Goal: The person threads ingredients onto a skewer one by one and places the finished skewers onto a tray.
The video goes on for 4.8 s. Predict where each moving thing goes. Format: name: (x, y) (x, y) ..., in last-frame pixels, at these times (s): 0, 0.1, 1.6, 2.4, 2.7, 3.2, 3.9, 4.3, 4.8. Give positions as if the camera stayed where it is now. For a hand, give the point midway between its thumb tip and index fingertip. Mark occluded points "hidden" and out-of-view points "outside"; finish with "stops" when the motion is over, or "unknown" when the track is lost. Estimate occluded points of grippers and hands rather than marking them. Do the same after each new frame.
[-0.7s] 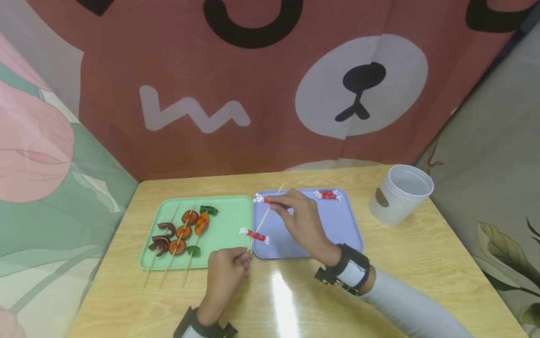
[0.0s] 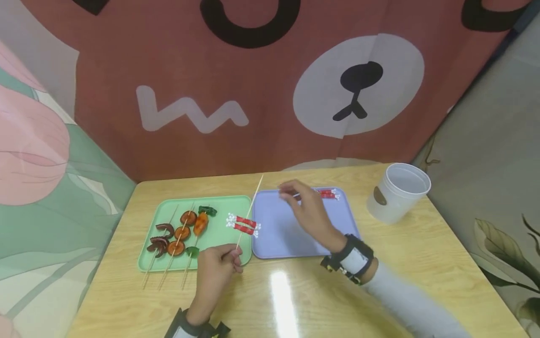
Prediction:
wooden skewer: (250, 210) (241, 213) (267, 218) (268, 216) (266, 218) (251, 216) (230, 226) (243, 224) (264, 218)
red and white food roll: (243, 229) (235, 233) (255, 240) (257, 238) (257, 236) (245, 232) (225, 242) (236, 240) (252, 241)
red and white food roll: (246, 222) (238, 225) (259, 232) (260, 230) (260, 228) (248, 225) (227, 235) (239, 232) (255, 233)
red and white food roll: (328, 196) hidden (288, 185) (286, 185) (279, 196) (252, 215) (230, 225) (243, 224) (261, 225)
red and white food roll: (326, 192) (326, 192) (326, 192) (326, 192) (326, 192) (326, 192) (324, 193) (318, 182) (285, 185)
left hand: (242, 252) (235, 256) (249, 262) (251, 259) (251, 255) (240, 255) (222, 265) (232, 263) (244, 261)
right hand: (283, 195) (311, 190) (290, 189) (287, 190) (278, 200) (276, 204) (331, 192) (320, 184) (287, 188)

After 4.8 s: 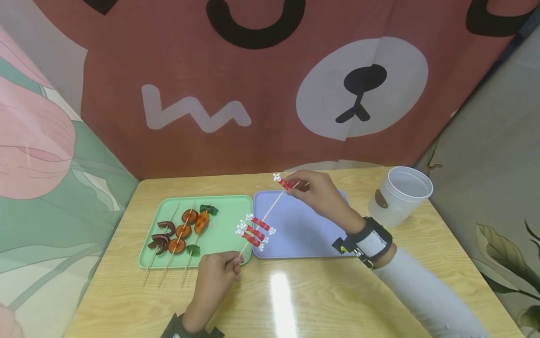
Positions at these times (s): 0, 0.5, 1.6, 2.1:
red and white food roll: (286, 185) (285, 189) (267, 210) hidden
right hand: (288, 189) (286, 194) (268, 215) unknown

